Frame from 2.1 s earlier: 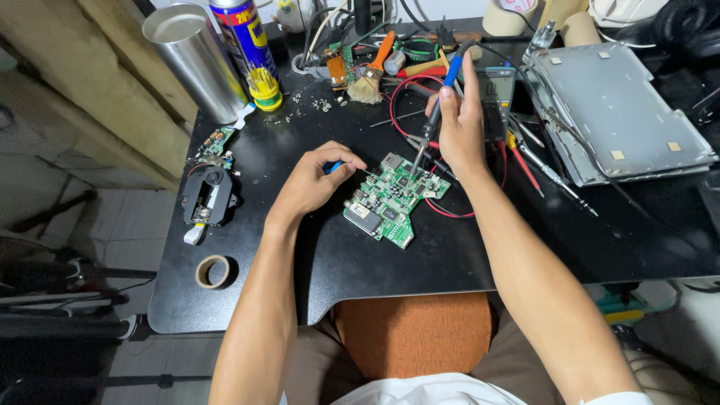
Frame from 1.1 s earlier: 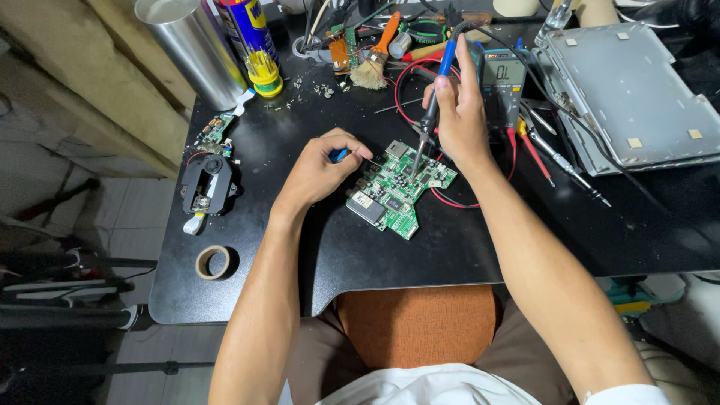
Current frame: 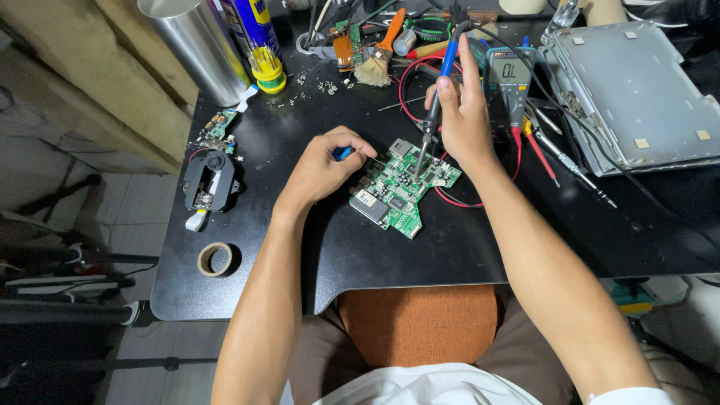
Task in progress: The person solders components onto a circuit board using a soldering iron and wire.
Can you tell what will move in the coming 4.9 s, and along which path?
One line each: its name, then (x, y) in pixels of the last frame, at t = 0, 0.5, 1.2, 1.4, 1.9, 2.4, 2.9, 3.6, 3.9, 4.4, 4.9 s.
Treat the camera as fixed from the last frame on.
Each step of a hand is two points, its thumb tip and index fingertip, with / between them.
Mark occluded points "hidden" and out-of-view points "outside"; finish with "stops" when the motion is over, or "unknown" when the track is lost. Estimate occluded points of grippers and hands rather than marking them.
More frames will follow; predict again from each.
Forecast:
blue-handled soldering iron: (436, 104) (437, 103) (436, 104) (435, 103) (435, 103) (439, 100) (437, 102) (465, 85) (468, 83) (484, 69) (480, 70)
green circuit board: (402, 187) (402, 187) (402, 187) (402, 187) (402, 187) (402, 187) (402, 187) (402, 187) (402, 187) (408, 181) (407, 162)
blue spool of solder wire: (343, 153) (344, 154) (345, 155) (346, 155) (348, 157) (339, 147) (344, 151) (308, 139) (305, 142) (298, 147) (298, 147)
left hand: (362, 157)/(371, 154) (363, 158)/(372, 155) (365, 159)/(376, 155) (365, 159)/(375, 155) (367, 161)/(376, 158) (360, 150)/(370, 146) (363, 157)/(373, 152) (319, 138)/(320, 131) (321, 137)/(322, 130) (403, 214)/(368, 157) (386, 193)/(388, 114)
right hand: (441, 78)/(465, 37) (440, 79)/(464, 36) (440, 79)/(464, 37) (439, 79)/(464, 35) (439, 78)/(462, 35) (446, 74)/(470, 36) (441, 78)/(465, 35) (485, 60)/(517, 30) (490, 57)/(527, 31) (508, 52)/(553, 33) (515, 50)/(554, 31)

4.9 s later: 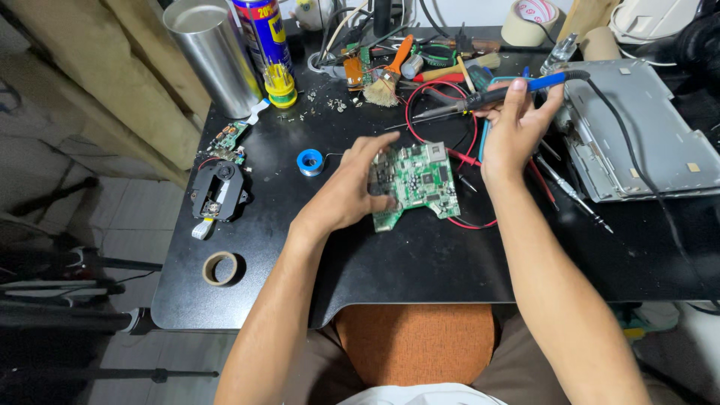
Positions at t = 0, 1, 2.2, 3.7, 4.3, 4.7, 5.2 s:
blue-handled soldering iron: (486, 99) (484, 71) (480, 72) (489, 68) stops
green circuit board: (414, 182) (423, 176) (427, 192) (415, 159) stops
left hand: (393, 211)/(399, 136) (398, 177)/(390, 134) (404, 174)/(408, 140) (390, 157)/(378, 144) stops
right hand: (521, 83)/(557, 68) (501, 78)/(506, 67) (497, 79)/(498, 65) (507, 78)/(510, 65) stops

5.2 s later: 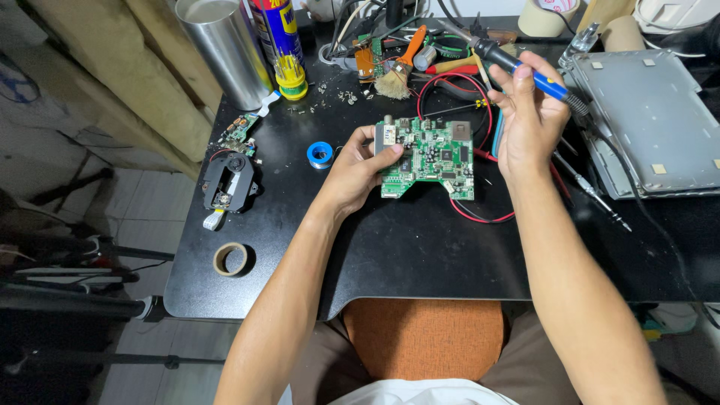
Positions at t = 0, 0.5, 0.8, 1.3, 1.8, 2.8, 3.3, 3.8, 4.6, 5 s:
blue-handled soldering iron: (503, 60) (486, 64) (494, 54) (500, 48) (504, 56) (503, 49) (509, 49) (519, 53) (518, 50) (508, 51)
green circuit board: (425, 154) (423, 141) (421, 138) (419, 130) (415, 114) (416, 88) (417, 86) (437, 117) (431, 99) (421, 102)
left hand: (397, 145)/(389, 132) (387, 136)/(379, 120) (381, 132)/(378, 117) (369, 125)/(370, 116) (369, 128)/(364, 112) (362, 124)/(355, 110) (373, 127)/(362, 112) (379, 132)/(379, 134) (382, 132)/(373, 118) (394, 150)/(401, 123)
right hand: (524, 71)/(526, 56) (484, 89)/(487, 73) (466, 97)/(493, 68) (471, 98)/(499, 70) (490, 89)/(504, 69) (465, 106)/(504, 69) (469, 105)/(509, 70) (479, 98)/(522, 71) (478, 97)/(523, 67) (473, 96)/(514, 68)

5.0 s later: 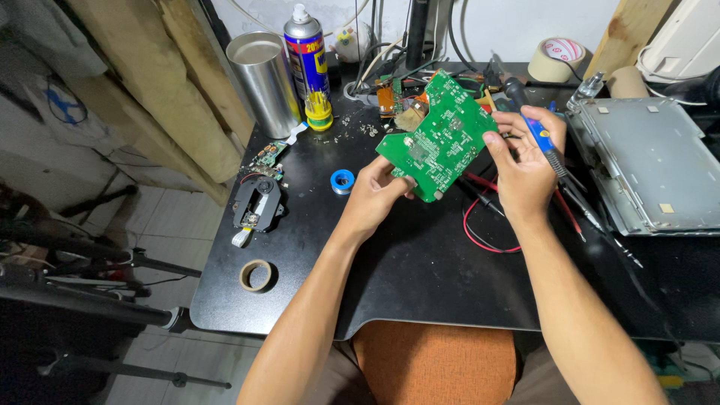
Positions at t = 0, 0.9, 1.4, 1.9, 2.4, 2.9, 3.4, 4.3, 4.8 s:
blue-handled soldering iron: (520, 98) (524, 98) (527, 99) (528, 99) (523, 99) (517, 103) (499, 110) (470, 132) (491, 126)
green circuit board: (439, 138) (442, 135) (454, 153) (457, 157) (450, 152) (441, 131) (435, 146) (423, 183) (422, 205)
left hand: (412, 181)/(420, 156) (407, 175)/(413, 152) (400, 172)/(409, 154) (398, 171)/(408, 160) (393, 165)/(404, 149) (392, 158)/(393, 140) (389, 150)/(391, 145) (406, 171)/(403, 171) (415, 185)/(412, 185)
right hand: (487, 136)/(525, 113) (487, 138)/(524, 113) (489, 141)/(527, 114) (491, 139)/(531, 114) (488, 142)/(526, 117) (484, 142)/(521, 116) (489, 139)/(513, 115) (466, 155)/(472, 137) (520, 126)/(507, 118)

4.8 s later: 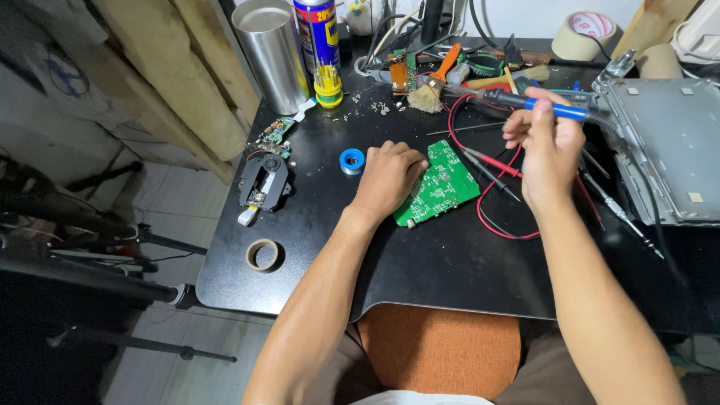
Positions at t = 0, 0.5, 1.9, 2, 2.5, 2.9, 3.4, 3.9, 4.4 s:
blue-handled soldering iron: (512, 101) (524, 113) (496, 146) stops
blue spool of solder wire: (352, 162) (344, 161) (367, 158) stops
left hand: (427, 164)/(424, 165) (403, 150)/(405, 145) (378, 153)/(386, 148) (380, 154)/(388, 148) (386, 159)/(384, 157) stops
right hand: (544, 102)/(529, 93) (564, 100)/(548, 102) (518, 129)/(513, 132) (516, 129)/(512, 132) (513, 130)/(511, 129) stops

